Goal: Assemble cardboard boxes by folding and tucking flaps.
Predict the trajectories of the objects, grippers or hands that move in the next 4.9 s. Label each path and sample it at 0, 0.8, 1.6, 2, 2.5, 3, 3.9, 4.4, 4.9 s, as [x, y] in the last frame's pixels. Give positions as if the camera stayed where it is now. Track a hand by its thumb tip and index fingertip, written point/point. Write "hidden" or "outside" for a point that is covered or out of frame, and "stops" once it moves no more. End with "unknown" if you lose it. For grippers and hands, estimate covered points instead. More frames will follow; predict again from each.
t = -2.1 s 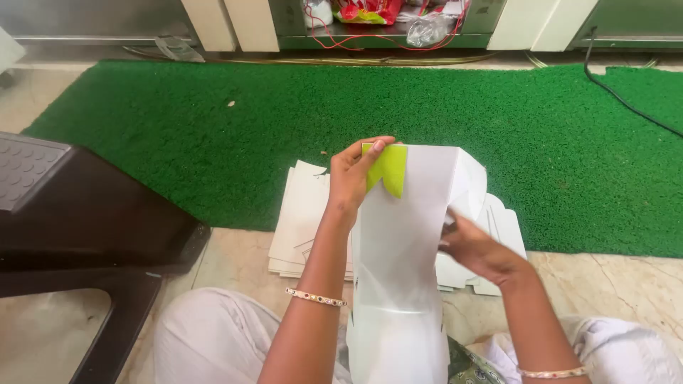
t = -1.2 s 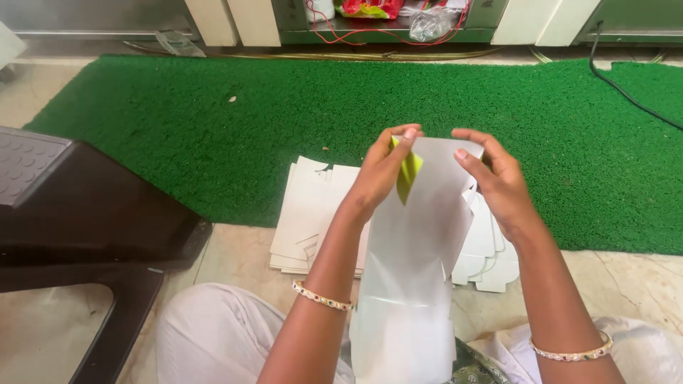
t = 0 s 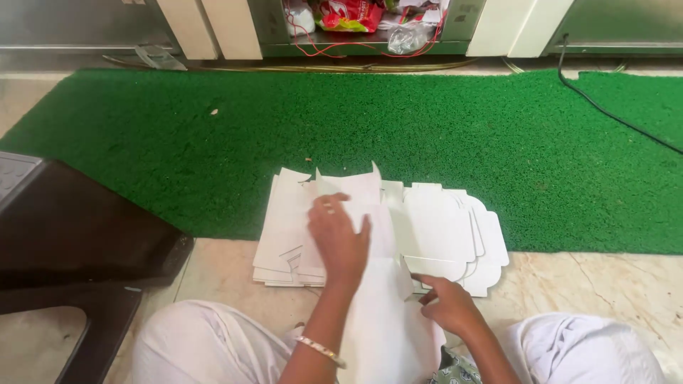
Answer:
green and white cardboard box: [379, 272] [377, 236] [354, 208] [360, 204] [358, 206] [371, 228] [401, 260] [390, 211] [393, 218]
left hand: [368, 217]/[345, 198] [391, 206]/[390, 200] [387, 183]/[379, 178] [375, 175]/[374, 183] [372, 176]/[373, 182] [372, 187]/[372, 196] [353, 307]/[361, 286] [390, 235]/[390, 230] [397, 237]/[397, 236]
right hand: [426, 311]/[412, 274] [415, 249]/[419, 227] [388, 191]/[388, 176] [387, 198]/[390, 195] [389, 190]/[387, 174] [385, 203]/[383, 172] [450, 217]/[426, 219] [532, 177]/[517, 180] [415, 231]/[423, 221]

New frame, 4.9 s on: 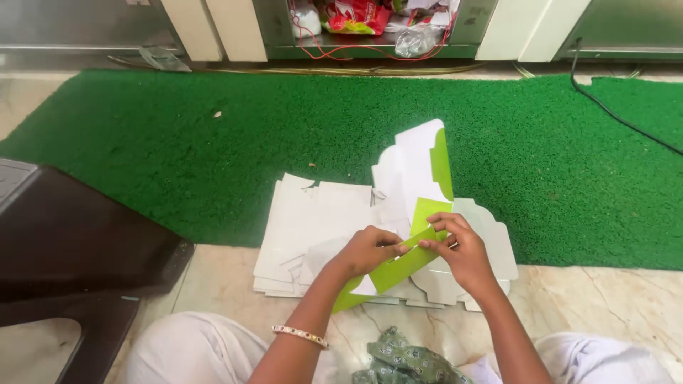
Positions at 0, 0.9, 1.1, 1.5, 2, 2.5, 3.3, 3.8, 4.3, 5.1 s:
green and white cardboard box: [400, 229] [408, 234] [402, 230] [393, 232] [391, 226] [357, 239] [375, 235] [395, 240] [383, 239] [377, 247]
left hand: [405, 249]/[404, 248] [405, 252]/[398, 248] [405, 249]/[394, 246] [404, 247]/[401, 241] [401, 252]/[404, 238] [387, 216]/[376, 212] [375, 186]/[360, 174] [399, 230]/[405, 229] [358, 210]/[369, 218] [406, 221]/[402, 212]
right hand: [423, 244]/[432, 233] [441, 225]/[453, 203] [431, 231]/[445, 207] [418, 246]/[421, 222] [420, 243]/[411, 234] [369, 291]/[390, 220] [448, 245]/[441, 228] [464, 253]/[462, 241] [463, 245]/[456, 235] [434, 237]/[440, 232]

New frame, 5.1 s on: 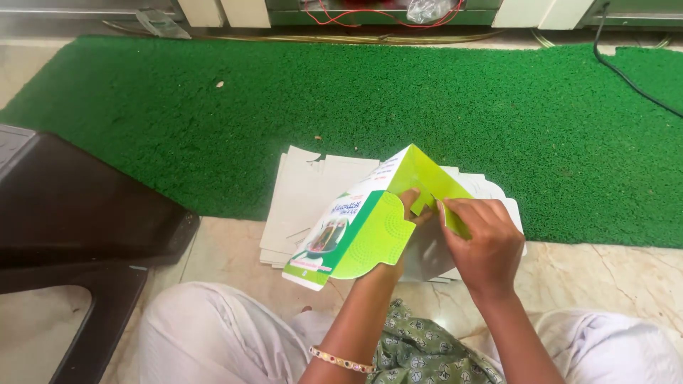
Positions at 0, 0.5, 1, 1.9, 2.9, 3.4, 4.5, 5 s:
green and white cardboard box: [384, 219] [385, 224] [384, 227] [378, 232] [357, 219] [366, 221] [376, 235] [379, 240]
left hand: [414, 193]/[409, 185] [395, 190]/[403, 191] [390, 187]/[403, 192] [384, 192]/[389, 194] [356, 276]/[357, 259] [370, 253]/[372, 254] [379, 245]/[386, 244] [384, 262]/[385, 253]
right hand: [444, 208]/[449, 202] [427, 209]/[444, 216] [422, 226]/[431, 223] [411, 231]/[409, 198] [396, 270]/[398, 255] [397, 263]/[400, 250] [400, 261]/[406, 250] [398, 262]/[409, 247]

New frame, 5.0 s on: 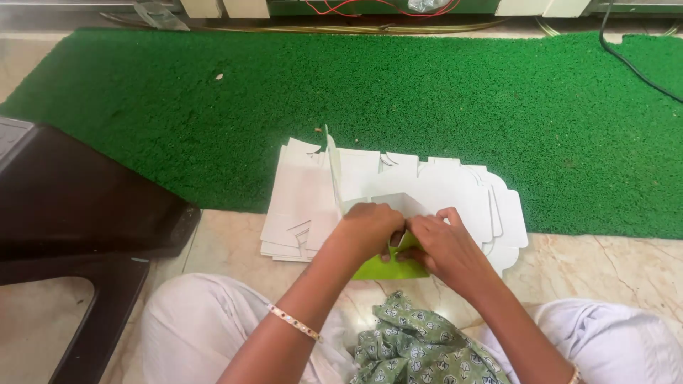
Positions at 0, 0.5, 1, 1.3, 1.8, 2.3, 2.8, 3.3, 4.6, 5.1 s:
green and white cardboard box: [382, 229] [389, 226] [390, 228] [389, 231] [397, 233] [400, 202] [409, 147] [409, 190] [391, 198] [390, 202]
left hand: [387, 252]/[388, 242] [400, 245]/[400, 239] [392, 244]/[401, 232] [396, 249]/[404, 235] [407, 243]/[417, 218] [402, 185]/[410, 174] [402, 155]/[362, 117] [392, 175]/[367, 174] [383, 186]/[377, 170] [382, 181]/[385, 167]
right hand: [401, 252]/[412, 236] [407, 258]/[410, 244] [411, 250]/[412, 237] [421, 249]/[422, 238] [410, 250]/[428, 220] [383, 222]/[404, 211] [413, 165]/[403, 153] [401, 183]/[392, 198] [427, 182]/[398, 163] [414, 201]/[392, 176]

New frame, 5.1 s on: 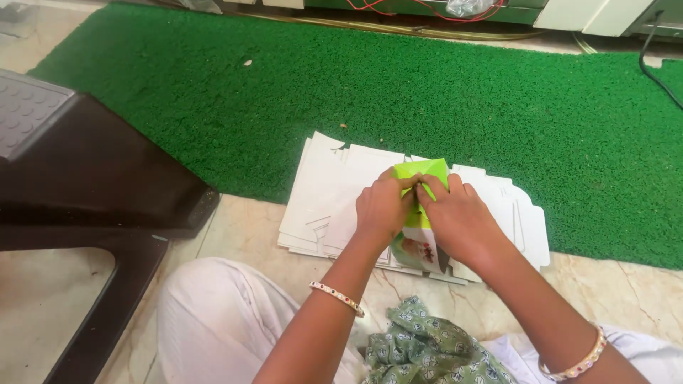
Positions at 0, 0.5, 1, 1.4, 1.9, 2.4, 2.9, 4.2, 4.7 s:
green and white cardboard box: [420, 213] [423, 205] [422, 204] [429, 207] [429, 202] [409, 232] [408, 213] [406, 179] [411, 203]
left hand: [414, 191]/[419, 177] [404, 188]/[396, 175] [403, 196]/[385, 182] [404, 202]/[384, 198] [399, 205]/[379, 192] [376, 209]/[358, 223] [368, 187]/[365, 187] [369, 212]/[364, 187] [412, 196]/[379, 158]
right hand: [447, 215]/[426, 187] [412, 210]/[412, 177] [405, 204]/[406, 176] [415, 227]/[398, 183] [406, 217]/[393, 171] [434, 198]/[427, 184] [455, 211]/[457, 210] [399, 202]/[406, 158] [414, 199]/[424, 191]

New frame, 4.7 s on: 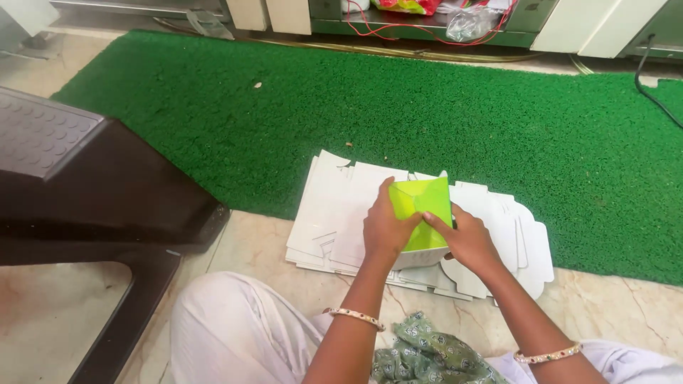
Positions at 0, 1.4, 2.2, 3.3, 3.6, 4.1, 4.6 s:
green and white cardboard box: [420, 219] [422, 228] [426, 230] [432, 235] [433, 234] [424, 258] [423, 249]
left hand: [422, 212]/[389, 176] [419, 222]/[408, 184] [419, 227]/[410, 188] [413, 229]/[401, 205] [411, 231]/[400, 199] [398, 243]/[410, 212] [424, 231]/[408, 204]
right hand: [423, 215]/[433, 207] [423, 234]/[423, 201] [423, 238]/[428, 201] [424, 228]/[414, 218] [420, 231]/[414, 215] [415, 234]/[425, 202] [413, 227]/[420, 195]

